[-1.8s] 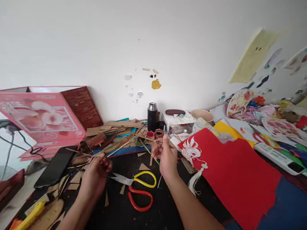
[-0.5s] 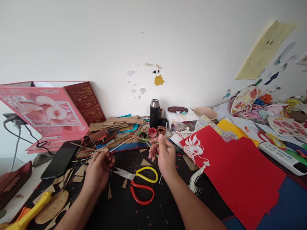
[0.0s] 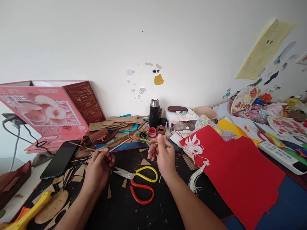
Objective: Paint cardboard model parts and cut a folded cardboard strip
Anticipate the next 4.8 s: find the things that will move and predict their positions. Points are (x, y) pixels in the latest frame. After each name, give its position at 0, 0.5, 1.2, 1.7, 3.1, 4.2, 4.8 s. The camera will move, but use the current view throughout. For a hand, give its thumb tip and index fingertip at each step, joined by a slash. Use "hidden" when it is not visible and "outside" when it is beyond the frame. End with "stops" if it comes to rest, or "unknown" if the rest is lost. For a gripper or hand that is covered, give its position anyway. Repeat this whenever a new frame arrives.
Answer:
thin green-handled paintbrush: (151, 141) (153, 140) (152, 140) (141, 147) stops
right hand: (159, 133)/(150, 143) (162, 132)/(153, 141) (162, 132)/(153, 142) (152, 139)/(143, 150) (150, 141)/(142, 151) (151, 139)/(142, 150) (153, 139)/(143, 149)

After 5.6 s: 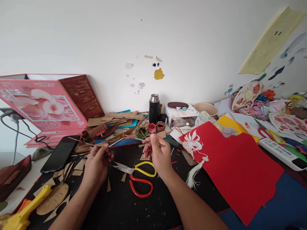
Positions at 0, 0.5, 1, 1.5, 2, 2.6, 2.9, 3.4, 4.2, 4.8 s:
thin green-handled paintbrush: (144, 141) (140, 143) (138, 145) (142, 142) (150, 138) (150, 137) (150, 137) (153, 135) (138, 144) (139, 144)
right hand: (153, 133)/(144, 143) (147, 135)/(141, 146) (147, 137)/(139, 149) (152, 134)/(143, 145) (158, 129)/(149, 140) (158, 129)/(150, 139) (158, 129)/(149, 139) (161, 127)/(153, 137) (148, 137)/(139, 148) (148, 137)/(139, 148)

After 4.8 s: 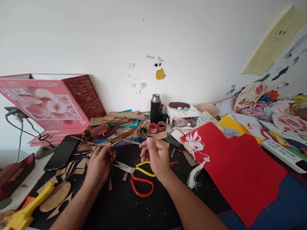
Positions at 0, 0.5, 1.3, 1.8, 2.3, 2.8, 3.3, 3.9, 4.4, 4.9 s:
right hand: (150, 137)/(140, 147) (151, 135)/(142, 145) (148, 137)/(140, 147) (148, 137)/(140, 147) (148, 138)/(140, 148) (148, 137)/(140, 147) (152, 134)/(143, 144) (154, 133)/(145, 142) (150, 136)/(142, 145) (147, 138)/(139, 148)

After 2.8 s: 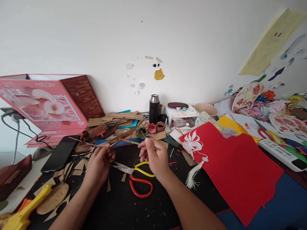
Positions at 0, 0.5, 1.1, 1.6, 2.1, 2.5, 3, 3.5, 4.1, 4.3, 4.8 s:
right hand: (147, 137)/(139, 148) (150, 135)/(142, 145) (152, 133)/(144, 143) (149, 136)/(141, 146) (146, 138)/(137, 149) (146, 138)/(137, 149) (147, 138)/(138, 149) (148, 136)/(139, 147) (147, 137)/(139, 147) (146, 139)/(137, 149) (153, 133)/(144, 143)

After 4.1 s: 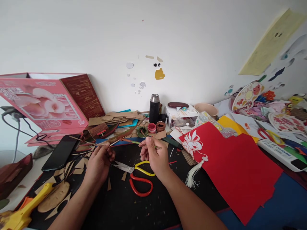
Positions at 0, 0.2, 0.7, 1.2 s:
thin green-handled paintbrush: (140, 143) (138, 144) (145, 140) (147, 138)
right hand: (148, 136)/(140, 146) (146, 138)/(137, 148) (153, 132)/(145, 142) (156, 131)/(147, 140)

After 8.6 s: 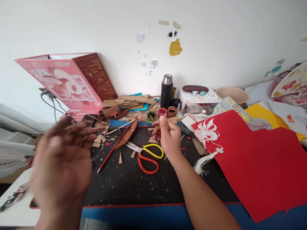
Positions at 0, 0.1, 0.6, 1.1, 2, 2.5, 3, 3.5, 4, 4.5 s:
thin green-handled paintbrush: (159, 125) (158, 125) (154, 125) (156, 125) (153, 125) (151, 126) (149, 126) (149, 127) (149, 127) (160, 124)
red pencil: (108, 156) (108, 156) (109, 147) (114, 161) stops
right hand: (161, 116)/(152, 126) (161, 116)/(153, 126) (160, 115)/(153, 126) (160, 115)/(154, 125) (158, 116)/(152, 127) (158, 117)/(151, 127) (157, 118)/(149, 129) (156, 120)/(147, 129) (155, 120)/(148, 130) (166, 113)/(156, 124)

